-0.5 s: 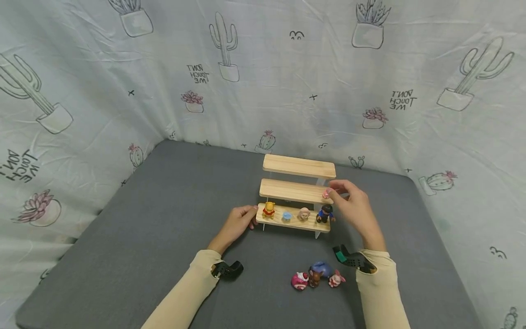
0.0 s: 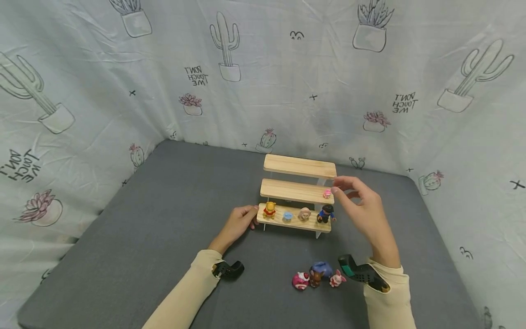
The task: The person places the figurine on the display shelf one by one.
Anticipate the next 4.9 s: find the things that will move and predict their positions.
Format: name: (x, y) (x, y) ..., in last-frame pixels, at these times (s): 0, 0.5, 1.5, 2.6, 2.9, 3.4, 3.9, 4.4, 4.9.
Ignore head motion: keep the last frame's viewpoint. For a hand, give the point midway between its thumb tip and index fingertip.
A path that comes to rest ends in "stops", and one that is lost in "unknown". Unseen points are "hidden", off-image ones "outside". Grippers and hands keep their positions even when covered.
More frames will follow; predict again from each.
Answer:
brown animal figurine: (316, 280) (316, 280) (316, 280) (317, 275) (318, 274) (318, 274) (320, 264) (321, 255) (322, 246)
right hand: (332, 187) (329, 215) (315, 259) (311, 277) (311, 280) (311, 282) (316, 269) (317, 258) (324, 244)

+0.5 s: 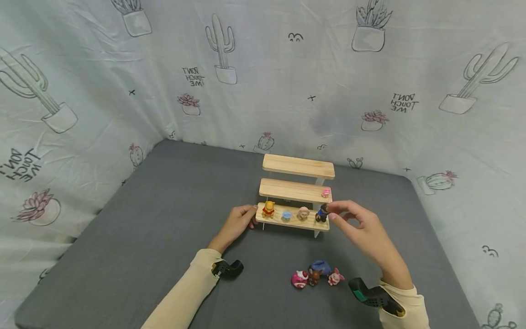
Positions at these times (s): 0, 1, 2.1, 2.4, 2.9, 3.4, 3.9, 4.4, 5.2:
brown animal figurine: (314, 277) (314, 277) (316, 274) (317, 272) (317, 273) (319, 263) (320, 253) (321, 245) (321, 223)
right hand: (328, 213) (313, 258) (310, 276) (310, 279) (310, 281) (315, 268) (316, 257) (323, 242) (324, 226)

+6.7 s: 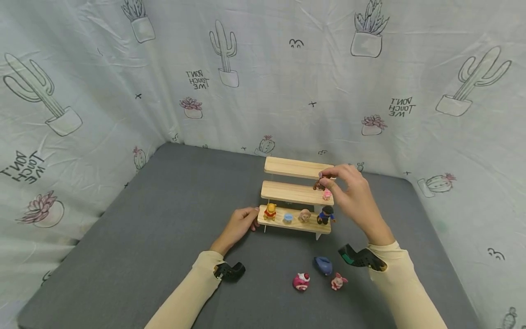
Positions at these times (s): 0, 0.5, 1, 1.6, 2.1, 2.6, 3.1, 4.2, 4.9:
brown animal figurine: (319, 184) (316, 183) (312, 185) (309, 186) (308, 189) (307, 189) (312, 186) stops
right hand: (320, 180) (315, 178) (311, 182) (307, 183) (305, 186) (305, 187) (309, 184) (319, 176) (326, 184)

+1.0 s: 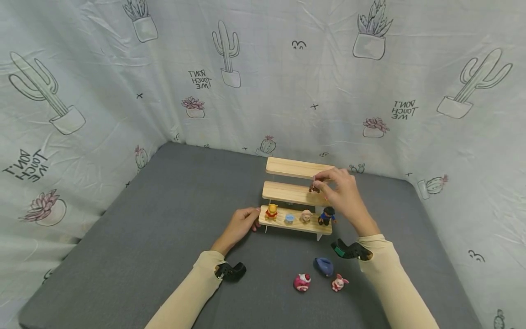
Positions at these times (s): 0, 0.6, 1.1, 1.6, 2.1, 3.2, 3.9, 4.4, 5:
right hand: (313, 183) (308, 183) (307, 187) (307, 188) (311, 185) (321, 177) (329, 185) (328, 204) (334, 223)

